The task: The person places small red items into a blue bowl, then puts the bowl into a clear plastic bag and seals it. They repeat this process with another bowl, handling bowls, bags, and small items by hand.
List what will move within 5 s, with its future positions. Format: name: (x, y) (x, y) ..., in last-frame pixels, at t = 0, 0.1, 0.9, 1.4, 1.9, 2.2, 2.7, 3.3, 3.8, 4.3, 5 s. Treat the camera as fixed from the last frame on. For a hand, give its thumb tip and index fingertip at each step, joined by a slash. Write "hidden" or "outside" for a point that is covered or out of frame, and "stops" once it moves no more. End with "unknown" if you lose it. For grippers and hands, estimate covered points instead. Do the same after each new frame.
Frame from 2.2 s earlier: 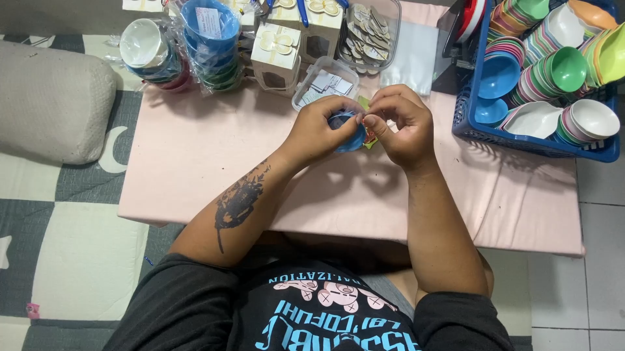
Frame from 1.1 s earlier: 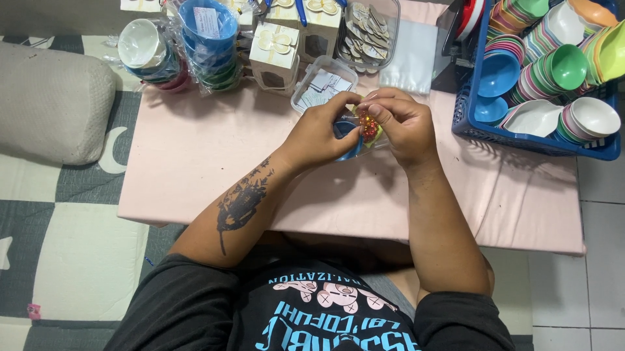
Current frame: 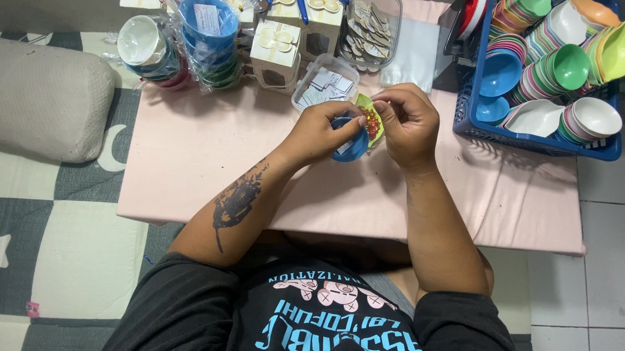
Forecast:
blue bowl in clear plastic bag: (349, 139) (348, 138) (345, 135) (338, 126) (338, 126) (339, 124) (340, 130) (345, 135) (343, 138) (342, 138) (338, 142)
left hand: (367, 118)/(366, 117) (365, 118)/(364, 116) (361, 115)/(364, 114) (348, 100)/(354, 99) (346, 101)/(352, 99) (348, 100)/(353, 98) (352, 111)/(358, 108) (358, 119)/(365, 118) (360, 124)/(365, 124) (367, 132)/(366, 120) (361, 128)/(359, 130)
right hand: (375, 98)/(375, 96) (380, 95)/(380, 93) (383, 95)/(379, 104) (367, 119)/(369, 111) (368, 126)/(370, 112) (359, 128)/(361, 115) (366, 120)/(371, 113) (372, 111)/(383, 91) (370, 121)/(365, 111) (372, 118)/(368, 111) (361, 126)/(358, 107)

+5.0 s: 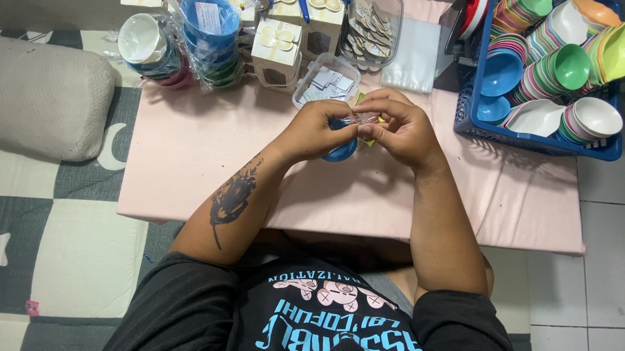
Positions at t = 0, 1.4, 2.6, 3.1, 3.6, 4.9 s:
blue bowl in clear plastic bag: (339, 140) (334, 147) (346, 117) (345, 105) (343, 102) (354, 111)
left hand: (362, 127)/(360, 129) (360, 137)/(359, 136) (354, 121)/(364, 96) (358, 116)/(367, 100) (360, 112)/(371, 101) (343, 87)/(356, 78)
right hand: (362, 125)/(359, 105) (358, 145)/(356, 118) (370, 113)/(374, 108) (367, 117)/(371, 111) (366, 118)/(370, 111) (366, 123)/(366, 90)

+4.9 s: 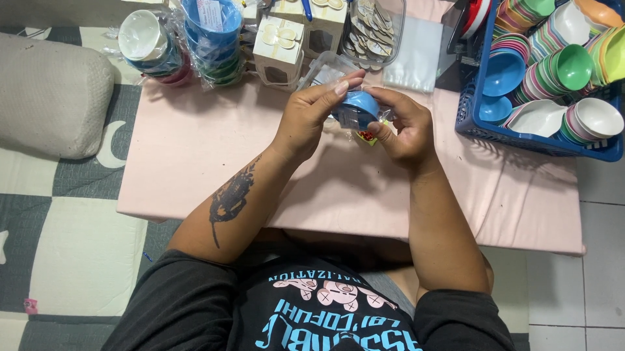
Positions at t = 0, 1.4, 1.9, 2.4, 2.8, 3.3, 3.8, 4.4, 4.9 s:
blue bowl in clear plastic bag: (356, 110) (358, 116) (369, 132) (369, 146) (359, 126) (357, 126) (358, 125) (357, 123) (355, 121)
left hand: (346, 86)/(358, 77) (348, 87)/(356, 83) (356, 107)/(369, 104) (357, 128)/(370, 129) (357, 102)/(361, 99) (362, 107)/(368, 99) (364, 109)/(371, 97) (370, 115)/(373, 86) (368, 112)/(370, 101)
right hand: (368, 122)/(369, 89) (334, 133)/(358, 83) (385, 133)/(351, 114) (389, 120)/(353, 144) (379, 107)/(356, 93) (351, 128)/(354, 111) (356, 116)/(357, 115) (371, 104)/(373, 104) (377, 107)/(375, 106)

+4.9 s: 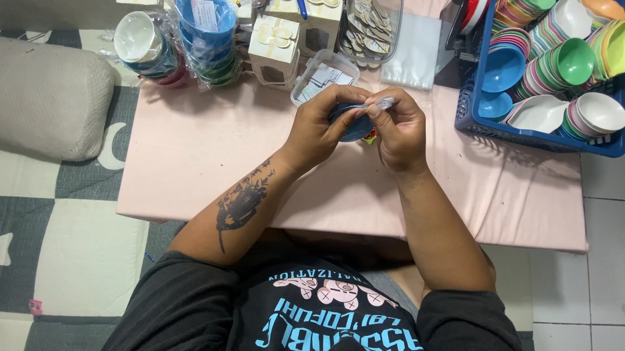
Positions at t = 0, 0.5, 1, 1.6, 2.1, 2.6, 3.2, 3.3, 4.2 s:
blue bowl in clear plastic bag: (352, 120) (347, 120) (341, 117) (339, 116) (338, 116) (337, 117) (331, 110) (330, 110) (334, 114)
left hand: (365, 111)/(367, 99) (362, 115)/(362, 109) (361, 120)/(355, 112) (357, 118)/(351, 113) (356, 119)/(351, 114) (356, 121)/(351, 116) (348, 112)/(346, 108) (348, 110)/(345, 107) (352, 114)/(346, 112)
right hand: (374, 105)/(372, 104) (373, 101)/(370, 102) (368, 102)/(370, 103) (366, 103)/(366, 103) (366, 100)/(366, 104) (368, 98)/(368, 103) (383, 94)/(384, 90) (373, 110)/(372, 106) (371, 113)/(374, 108)

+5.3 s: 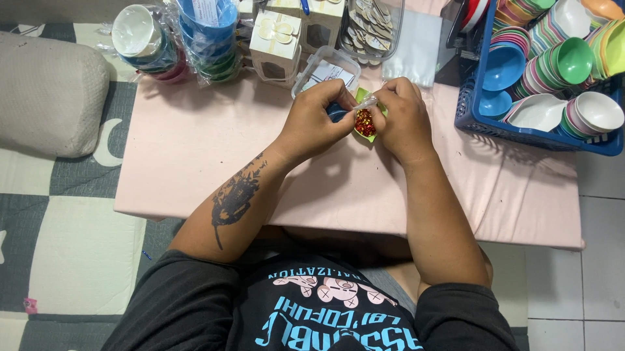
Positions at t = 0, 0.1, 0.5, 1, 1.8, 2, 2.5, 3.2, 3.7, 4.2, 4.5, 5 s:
blue bowl in clear plastic bag: (337, 112) (337, 112) (338, 113) (335, 110) (338, 122) (337, 122) (342, 124) (345, 124) (342, 122) (339, 125) stops
left hand: (355, 112)/(349, 111) (355, 112)/(349, 111) (355, 113)/(350, 110) (353, 111)/(347, 108) (353, 104)/(345, 102) (353, 101)/(343, 100) (360, 108)/(351, 105) (358, 103)/(352, 101) (359, 106)/(360, 97) stops
right hand: (373, 107)/(373, 101) (371, 107)/(373, 101) (367, 106)/(372, 102) (374, 100)/(373, 94) (368, 99)/(372, 96) (367, 100)/(372, 96) (357, 105)/(365, 102) (362, 102)/(366, 102) (361, 106)/(368, 102) (357, 107)/(372, 77) (359, 108)/(361, 91) (356, 112)/(353, 96)

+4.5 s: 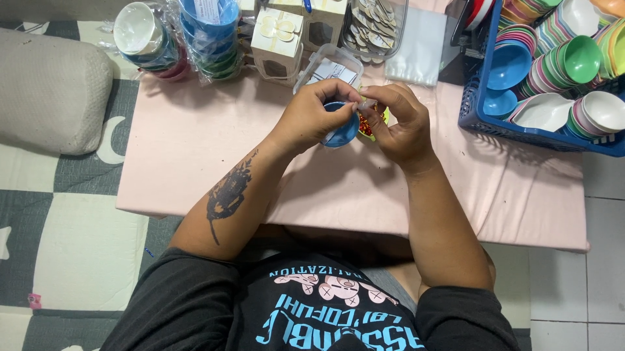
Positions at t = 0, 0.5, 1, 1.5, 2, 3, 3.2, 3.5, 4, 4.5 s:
blue bowl in clear plastic bag: (339, 125) (338, 125) (343, 118) (349, 113) (352, 116) (344, 127) (344, 131) (342, 130) (341, 134) (342, 114)
left hand: (358, 110)/(359, 101) (356, 113)/(360, 97) (361, 112)/(362, 96) (366, 108)/(368, 94) (364, 107)/(370, 92) (360, 116)/(363, 104) (362, 115)/(363, 106) (359, 113)/(361, 107) (362, 119)/(360, 110) (358, 106)/(358, 104)
right hand: (361, 107)/(363, 89) (358, 111)/(355, 94) (366, 104)/(367, 104) (372, 98)/(374, 99) (376, 94)/(379, 98) (366, 104)/(371, 102) (365, 106)/(370, 102) (366, 106)/(370, 99) (369, 103)/(371, 101) (365, 103)/(368, 93)

